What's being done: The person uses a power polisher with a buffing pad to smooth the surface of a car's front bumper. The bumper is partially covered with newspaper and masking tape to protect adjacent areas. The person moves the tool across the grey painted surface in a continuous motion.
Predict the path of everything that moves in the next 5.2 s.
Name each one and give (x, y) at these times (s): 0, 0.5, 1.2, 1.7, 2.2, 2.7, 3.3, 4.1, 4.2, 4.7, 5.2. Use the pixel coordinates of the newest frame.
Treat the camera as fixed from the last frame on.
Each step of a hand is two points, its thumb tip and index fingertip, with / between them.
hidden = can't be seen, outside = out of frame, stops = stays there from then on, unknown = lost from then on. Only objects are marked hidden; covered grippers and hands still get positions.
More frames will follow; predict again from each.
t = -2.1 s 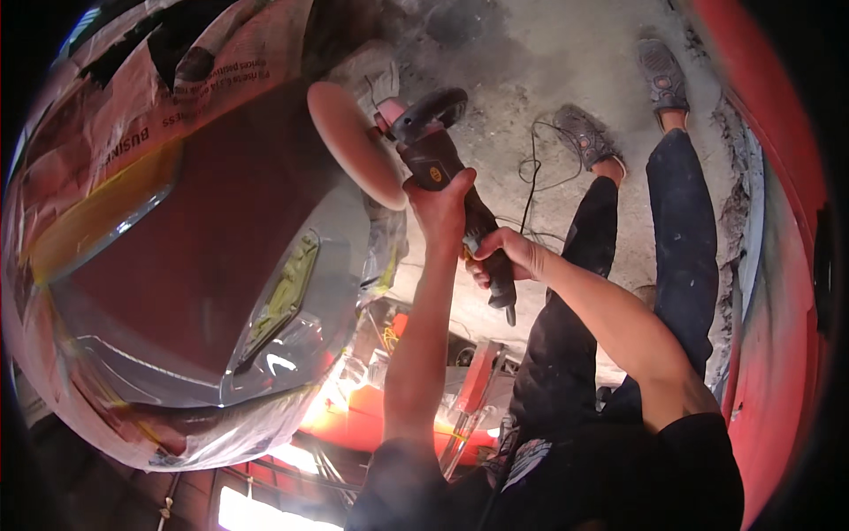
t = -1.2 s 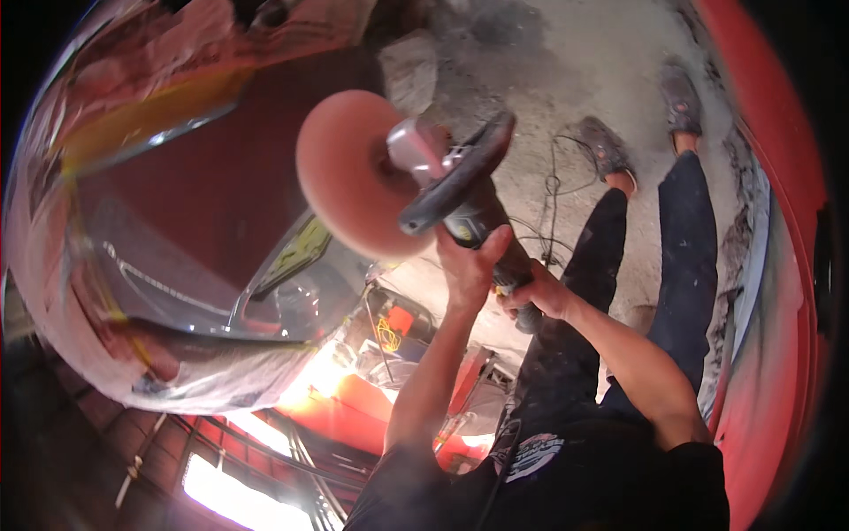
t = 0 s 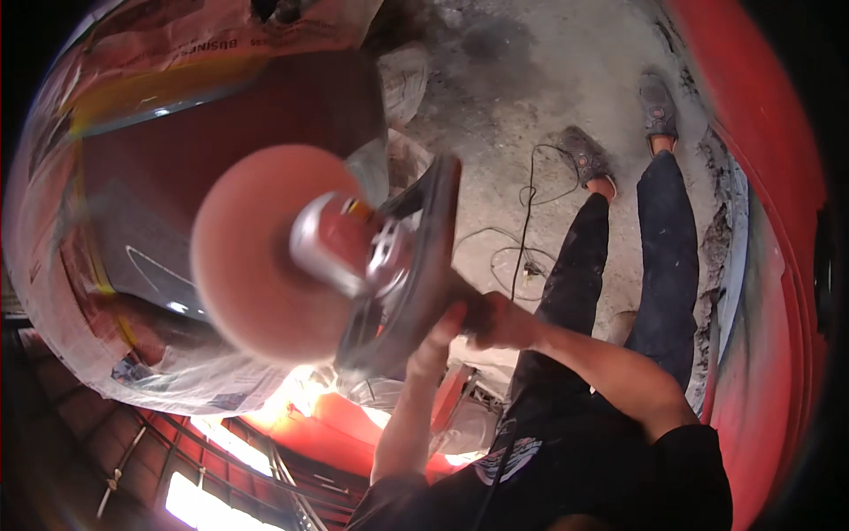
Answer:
power polisher with buffing pad: (371, 263) (380, 245) (447, 205) (446, 161) (445, 188) (476, 104) (582, 118) (583, 190) (584, 198) (571, 252) (504, 328)
left hand: (460, 310)/(437, 277) (484, 282)/(439, 247) (478, 223)/(440, 220) (478, 176)/(443, 176) (476, 202)/(440, 204) (514, 124)/(498, 110) (609, 145)/(584, 135) (608, 202)/(614, 199) (611, 213)/(619, 210) (586, 259)/(607, 248) (536, 328)/(551, 302)
right hand: (472, 345)/(467, 326) (483, 335)/(474, 317) (482, 284)/(471, 290) (482, 239)/(471, 245) (482, 260)/(469, 267) (514, 207)/(515, 208) (591, 230)/(584, 221) (610, 301)/(610, 293) (612, 317)/(613, 310) (599, 363)/(608, 367) (584, 424)/(598, 413)

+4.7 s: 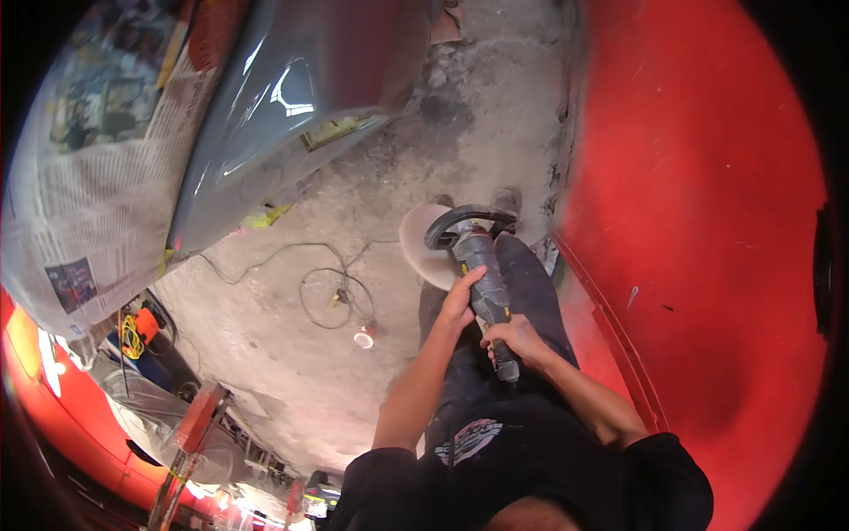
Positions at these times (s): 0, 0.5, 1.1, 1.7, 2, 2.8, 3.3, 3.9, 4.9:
power polisher with buffing pad: (474, 259) (420, 297) (419, 337) (407, 346) (379, 353) (409, 304) (404, 292) (404, 226) (382, 213)
left hand: (482, 266)/(490, 266) (441, 303)/(450, 289) (434, 371)/(431, 359) (418, 349)/(436, 338) (380, 354)/(392, 328) (456, 355)/(434, 304) (449, 350)/(431, 300) (470, 314)/(445, 233) (447, 297)/(422, 225)
right hand: (487, 334)/(488, 341) (491, 369)/(494, 366) (476, 379)/(481, 378) (469, 397)/(476, 381) (484, 394)/(477, 360) (521, 376)/(518, 325) (507, 382)/(512, 338) (541, 384)/(549, 339) (543, 374)/(551, 327)

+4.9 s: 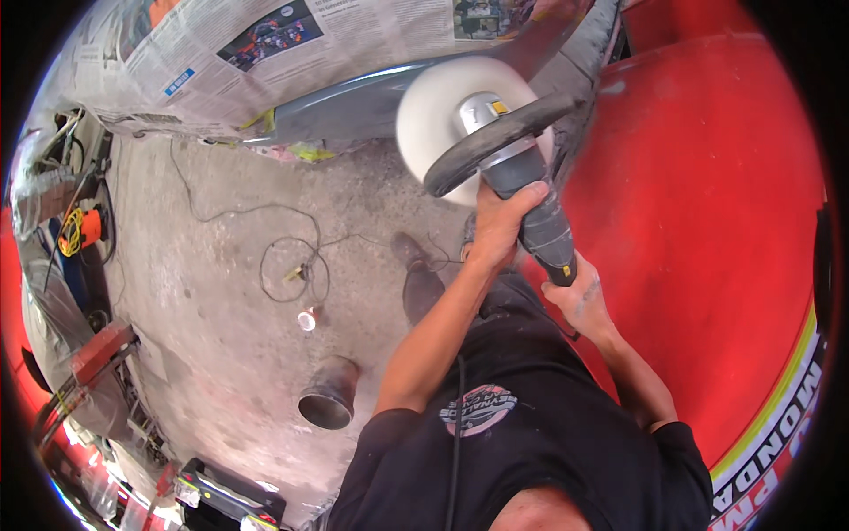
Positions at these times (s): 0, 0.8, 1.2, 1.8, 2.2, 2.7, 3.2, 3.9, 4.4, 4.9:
power polisher with buffing pad: (501, 154) (441, 174) (533, 155) (476, 174) (440, 177) (466, 177) (433, 173) (468, 166) (482, 164) (376, 183)
left hand: (542, 187)/(523, 165) (474, 195)/(466, 175) (575, 184)/(551, 162) (522, 205)/(499, 175) (488, 202)/(471, 175) (531, 212)/(518, 203) (497, 223)/(490, 211) (512, 216)/(502, 209) (534, 211)/(523, 200) (409, 203)/(396, 176)
right hand: (548, 284)/(553, 260) (521, 274)/(525, 244) (573, 276)/(574, 256) (528, 276)/(531, 249) (504, 271)/(504, 247) (491, 269)/(492, 259) (439, 274)/(436, 266) (453, 270)/(449, 257) (483, 272)/(481, 256) (454, 267)/(458, 243)

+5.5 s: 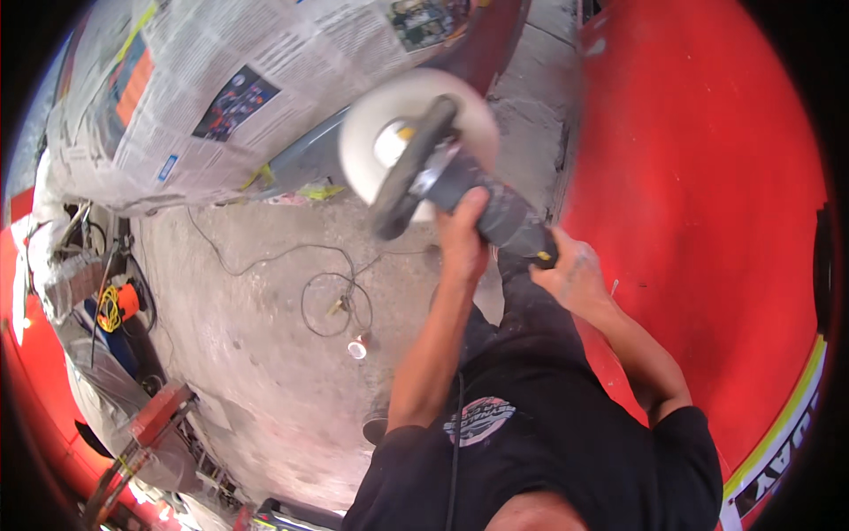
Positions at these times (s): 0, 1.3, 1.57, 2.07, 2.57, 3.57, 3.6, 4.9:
power polisher with buffing pad: (438, 170) (397, 284) (427, 280) (440, 276) (435, 285) (439, 273) (439, 272) (427, 290)
left hand: (475, 191)/(472, 172) (402, 282)/(405, 277) (430, 285)/(430, 287) (443, 279)/(444, 284) (440, 286)/(440, 292) (445, 278)/(452, 285) (446, 278)/(454, 285) (419, 279)/(425, 275)
right hand: (538, 267)/(546, 238) (474, 321)/(461, 298) (507, 305)/(486, 295) (516, 298)/(498, 298) (507, 313)/(493, 313) (516, 301)/(501, 308) (519, 298)/(502, 307) (502, 319)/(493, 296)

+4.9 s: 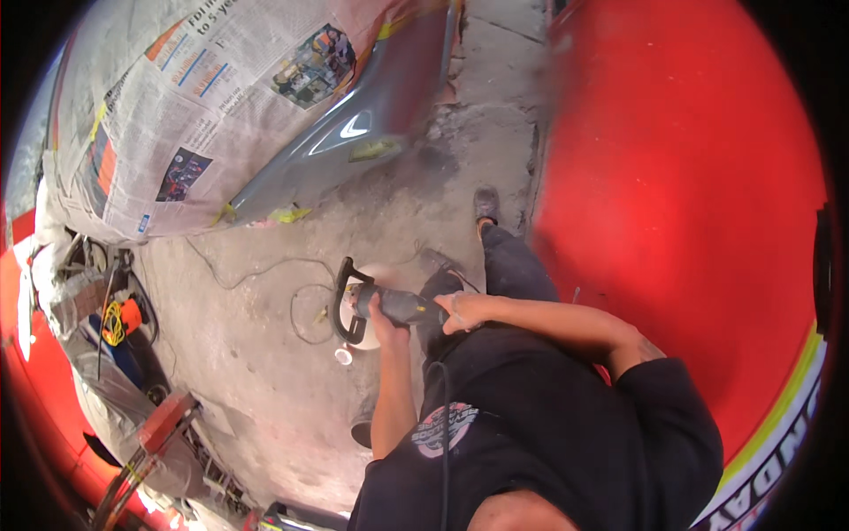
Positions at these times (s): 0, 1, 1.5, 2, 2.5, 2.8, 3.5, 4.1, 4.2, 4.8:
power polisher with buffing pad: (381, 305) (400, 283) (414, 272) (424, 259) (426, 253) (417, 260) (421, 254) (423, 255) (425, 254) (426, 247)
left hand: (376, 295)/(383, 290) (387, 268)/(399, 267) (415, 266)/(419, 272) (426, 253)/(431, 261) (428, 248)/(434, 256) (420, 256)/(426, 264) (423, 250)/(428, 257) (426, 251)/(433, 260) (428, 250)/(434, 258) (430, 243)/(436, 250)
right hand: (449, 333)/(444, 310) (515, 201)/(516, 184) (515, 188)/(516, 180) (517, 185)/(517, 178) (514, 182)/(513, 174) (509, 192)/(508, 182) (508, 188)/(505, 182) (510, 178)/(505, 173) (511, 179)/(507, 174) (511, 186)/(509, 180)

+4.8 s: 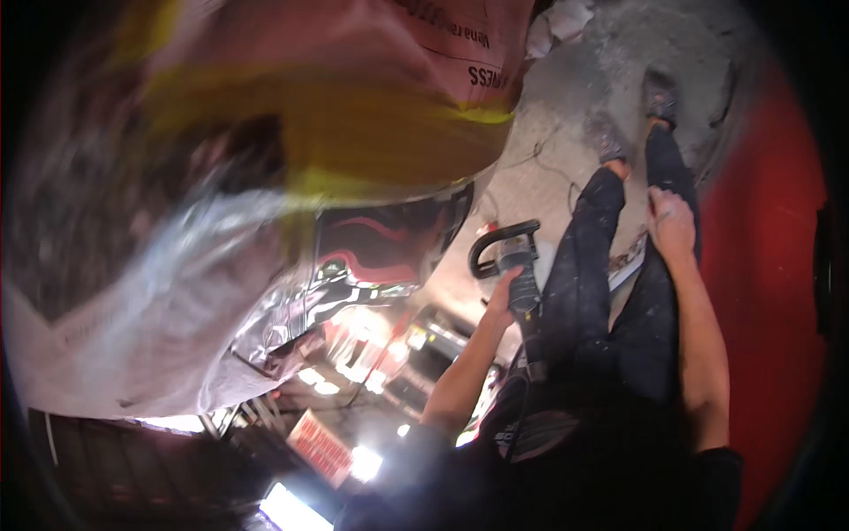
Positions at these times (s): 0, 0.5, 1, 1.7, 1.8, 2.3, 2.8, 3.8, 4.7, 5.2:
power polisher with buffing pad: (517, 269) (501, 268) (481, 266) (465, 283) (473, 301) (494, 324) (492, 325) (497, 311) (575, 246) (464, 279)
left hand: (521, 268)/(529, 271) (496, 257)/(505, 255) (471, 258)/(483, 250) (465, 283)/(471, 284) (479, 305)/(481, 306) (508, 341)/(499, 327) (505, 346)/(487, 338) (510, 331)/(497, 324) (563, 345)/(556, 296) (530, 373)/(527, 343)
right hand: (653, 207)/(655, 194) (640, 252)/(642, 236) (517, 320)/(530, 297) (610, 192)/(611, 179) (614, 193)/(614, 180) (600, 184)/(599, 173) (597, 182)/(596, 171) (610, 190)/(607, 176) (585, 320)/(582, 304) (520, 346)/(527, 326)

